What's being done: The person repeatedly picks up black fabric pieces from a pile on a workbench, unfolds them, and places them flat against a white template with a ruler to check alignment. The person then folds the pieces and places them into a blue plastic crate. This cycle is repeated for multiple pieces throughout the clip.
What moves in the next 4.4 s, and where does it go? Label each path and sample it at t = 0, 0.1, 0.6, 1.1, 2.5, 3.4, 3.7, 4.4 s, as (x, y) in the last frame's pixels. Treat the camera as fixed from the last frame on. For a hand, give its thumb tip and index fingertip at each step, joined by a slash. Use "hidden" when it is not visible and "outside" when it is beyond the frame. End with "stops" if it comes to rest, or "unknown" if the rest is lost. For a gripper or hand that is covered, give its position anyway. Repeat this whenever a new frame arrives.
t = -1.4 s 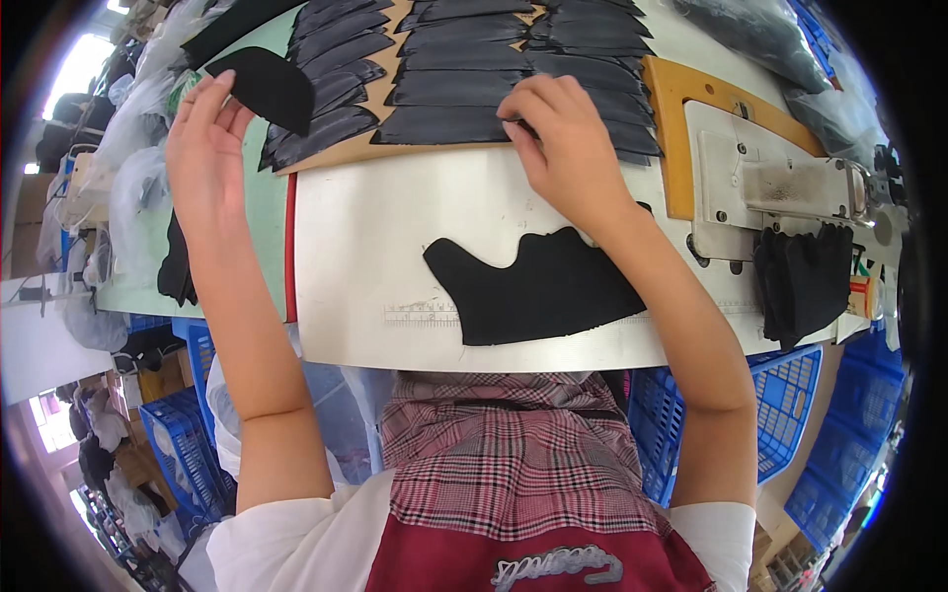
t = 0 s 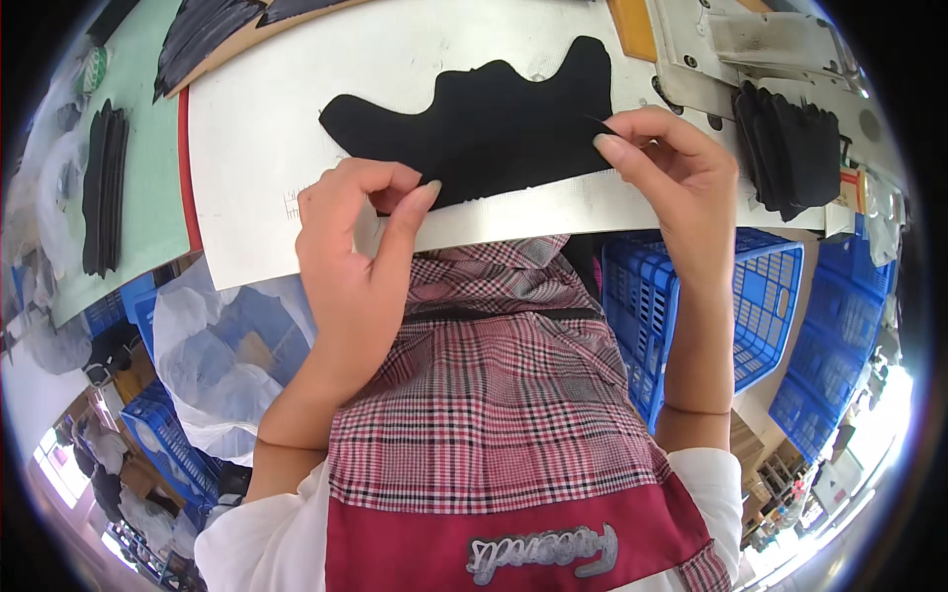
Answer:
large black wavy fabric piece: (481, 118) (481, 118) (481, 118) (481, 118) (481, 122) (78, 152) (94, 184) (94, 184)
small black curved fabric strip: (501, 160) (487, 159) (490, 158) (490, 158) (482, 164) hidden hidden hidden
large black wavy fabric piece: hidden hidden hidden hidden hidden (805, 153) (540, 134) (495, 139)
left hand: (421, 194)/(405, 187) (419, 189)/(403, 172) (419, 182)/(399, 144) (422, 184)/(401, 143) (486, 276)/(423, 163) (75, 197)/(62, 175) (120, 178)/(94, 170) (381, 9)/outside
right hand: (601, 146)/(603, 126) (584, 146)/(585, 123) (571, 143)/(578, 111) (570, 144)/(576, 115) (468, 273)/(496, 167) (809, 196)/(818, 170) (494, 230)/(495, 170) (546, 73)/(555, 50)

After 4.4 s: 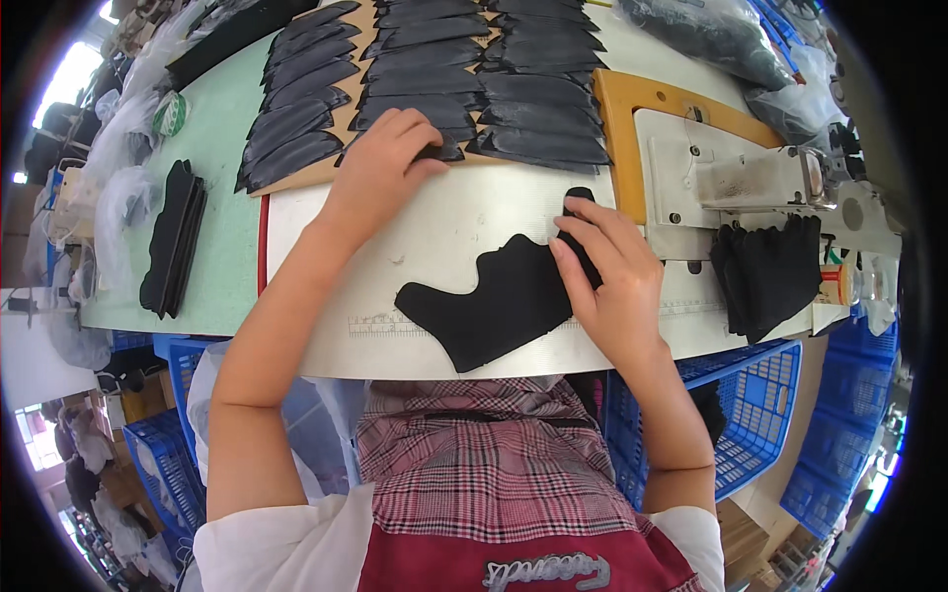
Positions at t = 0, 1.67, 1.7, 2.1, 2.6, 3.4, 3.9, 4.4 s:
large black wavy fabric piece: (515, 296) (521, 276) (523, 277) (511, 268) stops
small black curved fabric strip: (415, 149) (648, 297) (644, 302) (587, 344) (529, 316) (522, 311) stops
left hand: (436, 163)/(433, 143) (466, 340)/(482, 281) (477, 344)/(483, 267) (510, 339)/(518, 328) (463, 332)/(451, 322) (468, 318)/(452, 324) stops
right hand: (557, 245)/(566, 225) (642, 309)/(655, 282) (639, 320)/(653, 290) (621, 367)/(635, 329) (603, 299)/(603, 281) (586, 288)/(594, 265) (584, 290)/(593, 270) (583, 295)/(591, 278)

